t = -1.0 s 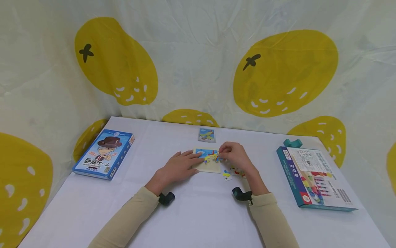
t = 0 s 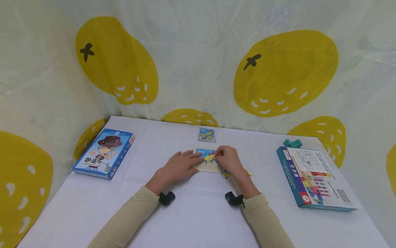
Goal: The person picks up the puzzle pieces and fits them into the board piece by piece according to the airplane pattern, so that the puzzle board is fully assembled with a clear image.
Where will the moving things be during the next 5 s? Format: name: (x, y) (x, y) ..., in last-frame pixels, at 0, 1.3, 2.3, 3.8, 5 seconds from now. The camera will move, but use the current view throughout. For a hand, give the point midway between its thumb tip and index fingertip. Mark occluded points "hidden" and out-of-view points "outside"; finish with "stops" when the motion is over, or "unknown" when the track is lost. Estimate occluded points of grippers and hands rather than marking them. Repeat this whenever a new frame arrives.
puzzle piece with red spot: (235, 171) (235, 171) (233, 167) (208, 164) (200, 165)
right hand: (218, 158) (235, 161) (235, 168) (210, 162) (204, 164)

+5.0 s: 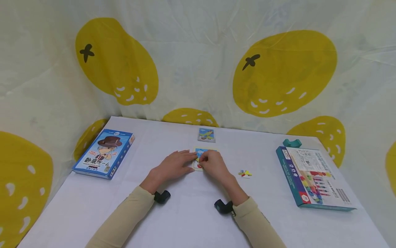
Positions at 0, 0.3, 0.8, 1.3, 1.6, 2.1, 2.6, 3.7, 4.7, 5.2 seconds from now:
yellow multicolored puzzle piece: (245, 174) (245, 174) (245, 174) (245, 174) (245, 174) (244, 171) (240, 170) (220, 165) (205, 161) (205, 162)
right hand: (203, 164) (205, 164) (210, 162) (232, 159) (243, 168) (248, 174) (246, 172) (226, 165) (210, 162) (210, 163)

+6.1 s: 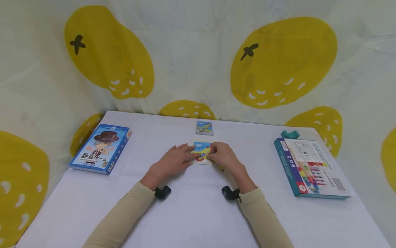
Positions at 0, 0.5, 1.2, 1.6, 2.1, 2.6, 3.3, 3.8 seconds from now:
yellow, blue and white puzzle piece: (223, 167) (223, 167) (222, 166) (222, 166) (224, 165) (224, 164) (214, 157) (213, 158)
right hand: (213, 157) (221, 159) (226, 168) (226, 168) (228, 168) (229, 165) (220, 156) (216, 156)

